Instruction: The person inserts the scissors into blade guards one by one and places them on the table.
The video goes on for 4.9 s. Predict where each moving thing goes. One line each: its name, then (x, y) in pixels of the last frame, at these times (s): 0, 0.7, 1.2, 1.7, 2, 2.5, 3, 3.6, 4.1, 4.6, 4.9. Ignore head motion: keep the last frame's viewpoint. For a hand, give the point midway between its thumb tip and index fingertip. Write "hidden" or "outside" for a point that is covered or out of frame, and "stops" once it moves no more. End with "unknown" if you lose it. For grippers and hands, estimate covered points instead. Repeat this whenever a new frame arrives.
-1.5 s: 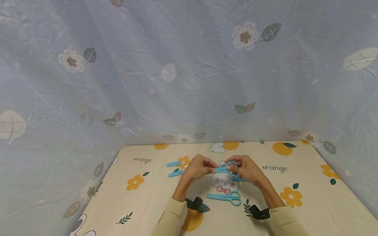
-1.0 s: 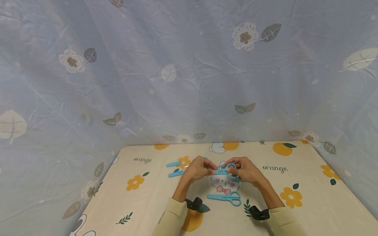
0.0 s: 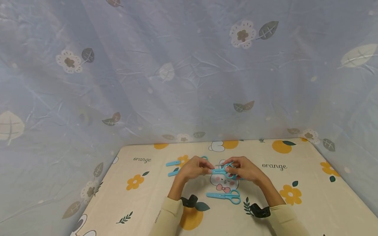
light blue scissors: (223, 171) (223, 172) (218, 173) (215, 173) (212, 174) (210, 176) (209, 177) stops
light blue blade guard: (215, 172) (213, 172) (209, 173) (206, 173) (204, 174) (202, 175) (200, 177) stops
left hand: (212, 170) (208, 170) (205, 171) (202, 171) (201, 172) (199, 173) (198, 175) (197, 176) stops
right hand: (223, 166) (225, 167) (229, 168) (232, 168) (233, 169) (236, 168) (238, 167) (240, 165) stops

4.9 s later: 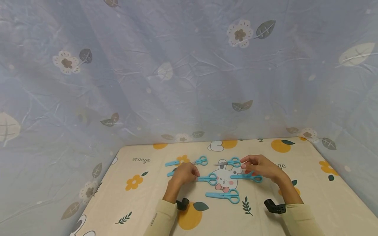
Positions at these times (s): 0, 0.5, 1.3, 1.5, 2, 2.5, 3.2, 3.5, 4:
left hand: (197, 178) (197, 177) (194, 169) (193, 169) (187, 167) (179, 167) (173, 168) stops
right hand: (240, 164) (241, 164) (241, 161) (240, 160) (239, 160) (239, 160) (236, 159) (235, 158) (233, 159)

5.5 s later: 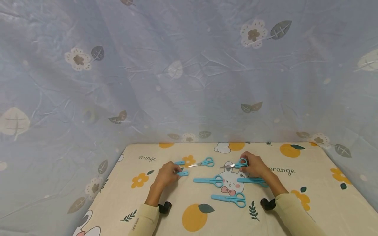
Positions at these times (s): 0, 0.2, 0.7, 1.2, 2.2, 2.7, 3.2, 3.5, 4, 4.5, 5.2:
light blue scissors: (234, 166) (235, 166) (235, 165) (239, 164) (245, 165) (249, 165) (248, 164) (245, 164) (241, 163) (239, 163) (238, 164)
light blue blade guard: (181, 174) (181, 174) (181, 174) (181, 173) (186, 172) (193, 169) (198, 167) (200, 166) (205, 166) (209, 166) (213, 166)
left hand: (180, 175) (180, 175) (181, 175) (180, 173) (184, 172) (191, 168) (195, 165) (197, 165) (202, 165) (206, 165) (210, 164)
right hand: (239, 164) (240, 164) (241, 163) (244, 160) (251, 161) (253, 160) (251, 159) (249, 159) (246, 158) (245, 158) (243, 158)

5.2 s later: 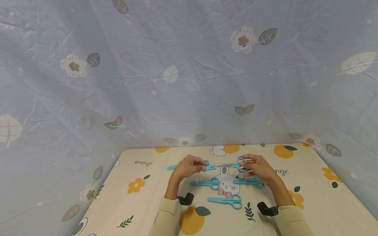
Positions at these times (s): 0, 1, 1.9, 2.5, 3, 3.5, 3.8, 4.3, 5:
right hand: (238, 160) (238, 159) (235, 161) (233, 161) stops

